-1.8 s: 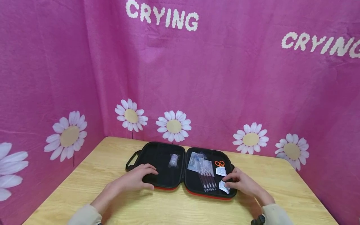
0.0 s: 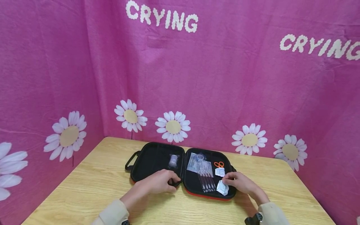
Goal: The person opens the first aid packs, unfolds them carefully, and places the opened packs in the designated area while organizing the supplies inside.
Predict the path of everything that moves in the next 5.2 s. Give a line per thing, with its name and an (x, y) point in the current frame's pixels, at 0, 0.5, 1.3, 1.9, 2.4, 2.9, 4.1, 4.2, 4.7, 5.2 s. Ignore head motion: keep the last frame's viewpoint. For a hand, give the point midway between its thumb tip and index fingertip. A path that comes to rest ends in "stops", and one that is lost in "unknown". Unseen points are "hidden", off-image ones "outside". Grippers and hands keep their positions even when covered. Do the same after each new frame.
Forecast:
small white sachet: (223, 187) (222, 187) (222, 187) (222, 187) (223, 188) (224, 188) (210, 169) (205, 165) (180, 156) (150, 153)
left hand: (181, 183) (182, 181) (203, 180) (218, 186) (221, 188) (220, 186) (207, 171) (202, 167) (178, 159) (150, 156)
right hand: (223, 179) (227, 179) (232, 178) stops

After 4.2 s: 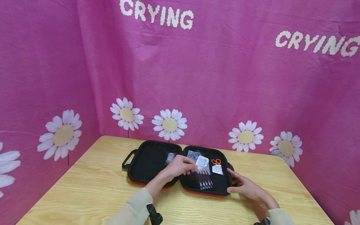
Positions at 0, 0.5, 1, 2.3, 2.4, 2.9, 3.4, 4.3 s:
small white sachet: (202, 162) (176, 154) (147, 152) (144, 162) (144, 162) (144, 163) (153, 166) (156, 167)
left hand: (199, 165) (175, 157) (147, 154) (147, 160) (147, 160) (147, 162) (153, 163) (154, 163)

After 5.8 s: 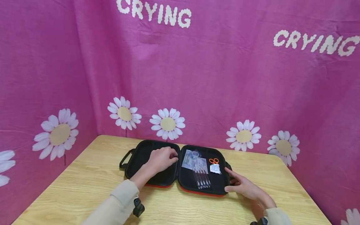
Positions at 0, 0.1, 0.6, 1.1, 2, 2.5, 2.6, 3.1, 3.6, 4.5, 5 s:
small white sachet: (215, 169) (215, 169) (215, 169) (215, 169) (215, 168) (216, 168) (215, 166) (210, 161) (187, 152) (147, 154) (139, 158)
left hand: (180, 156) (183, 156) (201, 159) (215, 166) (213, 167) (212, 168) (212, 168) (209, 159) (187, 151) (147, 151) (139, 156)

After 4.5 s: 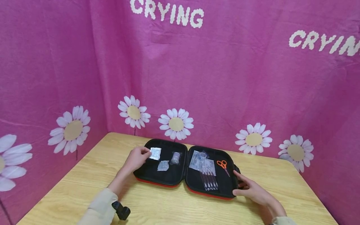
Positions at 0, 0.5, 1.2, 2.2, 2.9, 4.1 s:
small white sachet: (155, 153) (147, 157) (151, 162) (154, 170) (158, 171) (163, 172)
left hand: (155, 151) (147, 155) (150, 158) (154, 166) (155, 166) (160, 161)

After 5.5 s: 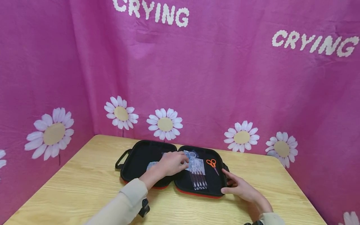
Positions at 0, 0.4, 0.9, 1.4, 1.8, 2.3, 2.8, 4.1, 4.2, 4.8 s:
small orange-handled scissors: (213, 165) (213, 165) (213, 165) (213, 165) (213, 167) (213, 171) (211, 172) (192, 148) (188, 147) (150, 146)
left hand: (190, 163) (195, 160) (208, 159) (213, 162) (211, 164) (213, 166) (210, 169) (193, 149) (188, 148) (152, 147)

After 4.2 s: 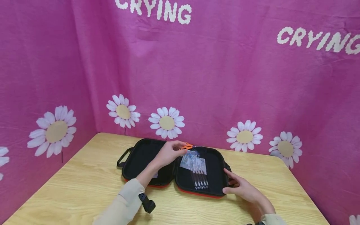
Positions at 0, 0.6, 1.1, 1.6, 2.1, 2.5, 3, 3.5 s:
small orange-handled scissors: (190, 146) (152, 145) (133, 152) (140, 156) (152, 157) (153, 156) (159, 157) (159, 157)
left hand: (190, 147) (154, 146) (136, 152) (141, 154) (151, 155) stops

